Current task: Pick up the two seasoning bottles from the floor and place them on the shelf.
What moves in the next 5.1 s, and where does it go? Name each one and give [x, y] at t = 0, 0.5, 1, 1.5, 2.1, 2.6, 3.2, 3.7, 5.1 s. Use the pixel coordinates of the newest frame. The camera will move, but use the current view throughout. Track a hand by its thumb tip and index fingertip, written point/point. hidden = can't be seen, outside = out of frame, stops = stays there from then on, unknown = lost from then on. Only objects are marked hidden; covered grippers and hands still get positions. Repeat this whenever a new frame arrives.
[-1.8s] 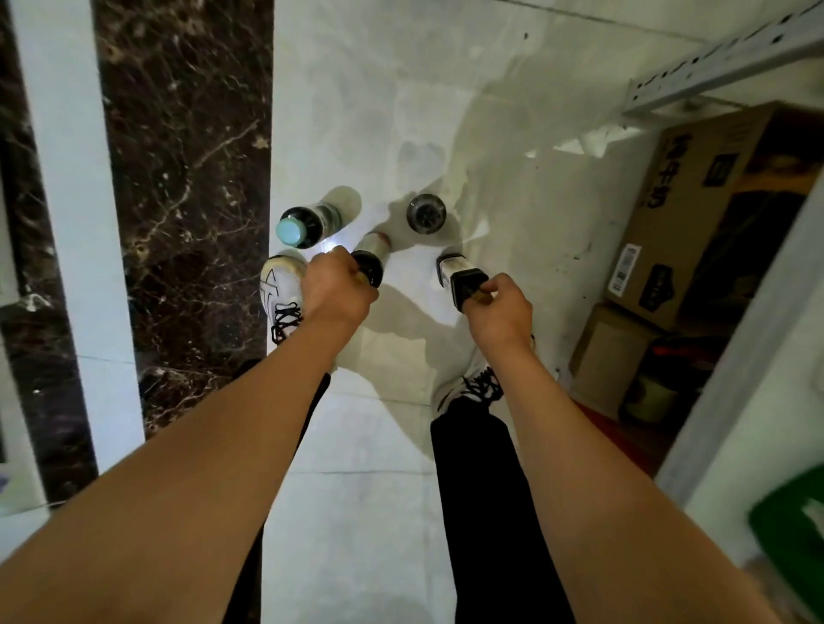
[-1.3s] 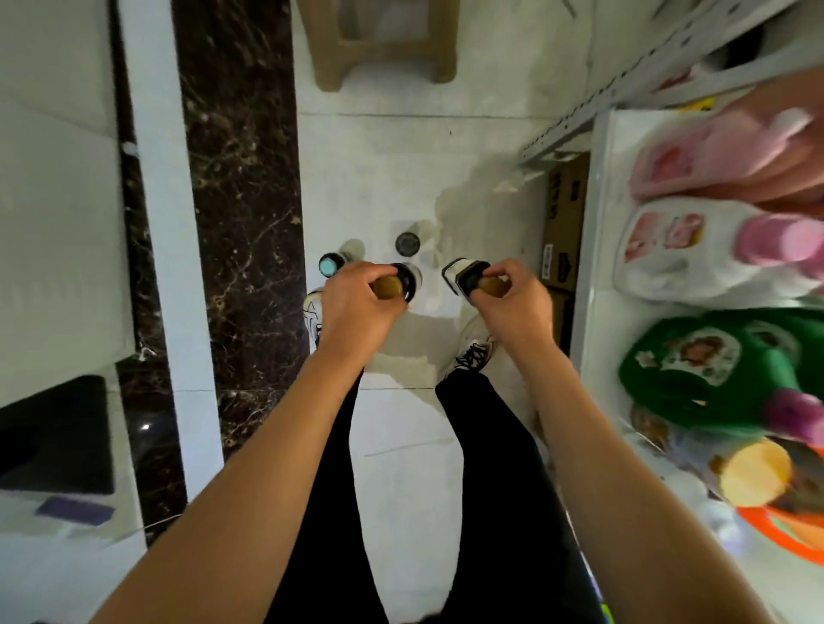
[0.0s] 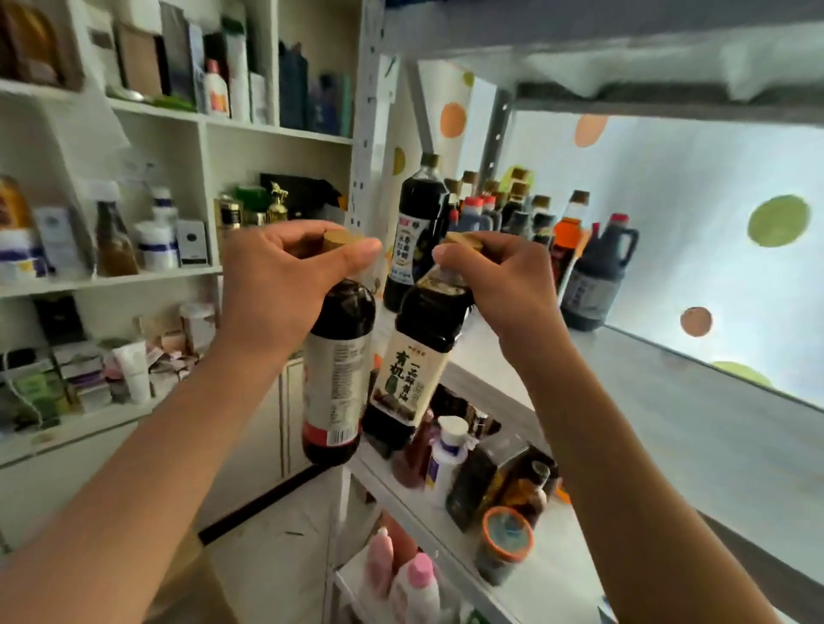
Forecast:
round sauce bottle with red and white label: [336, 358] [487, 260] [565, 273] [561, 265] [559, 263] [570, 263] [557, 264] stops
square soy sauce bottle with cream label: [415, 354] [542, 296] [595, 272] [573, 275] [583, 269] stops
left hand: [379, 244]/[365, 234] [556, 118]/[529, 122] [612, 178]/[587, 186] [606, 177]/[581, 186] [608, 171]/[568, 184] [607, 181]/[564, 184] [586, 222]/[563, 212] [516, 290]/[514, 229] outside
right hand: [434, 252]/[436, 256] [574, 166]/[579, 182] [605, 187]/[618, 205] [579, 213]/[591, 227] [628, 234]/[623, 246] [636, 262]/[627, 274] [594, 273]/[589, 280] [520, 252]/[513, 261] outside

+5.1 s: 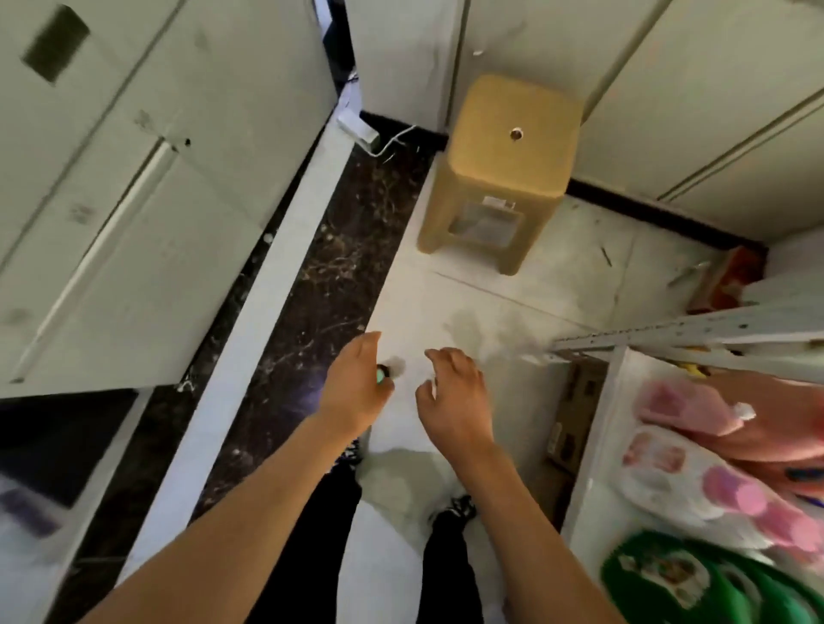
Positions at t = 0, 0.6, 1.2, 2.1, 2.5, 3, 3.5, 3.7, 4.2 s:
sauce bottle with mint green cap: [382, 373] [382, 373] [385, 370] [421, 417] [430, 473] hidden hidden hidden hidden
slim dark bottle with black cap: hidden [440, 371] [436, 375] [457, 430] [534, 486] outside hidden hidden hidden
left hand: [392, 375]/[387, 340] [387, 388]/[372, 366] [383, 377]/[371, 370] [420, 428]/[414, 407] [454, 477]/[428, 441] unknown
right hand: [427, 383]/[427, 351] [430, 391]/[435, 376] [431, 382]/[438, 368] [449, 447]/[475, 428] [540, 512]/[590, 485] unknown

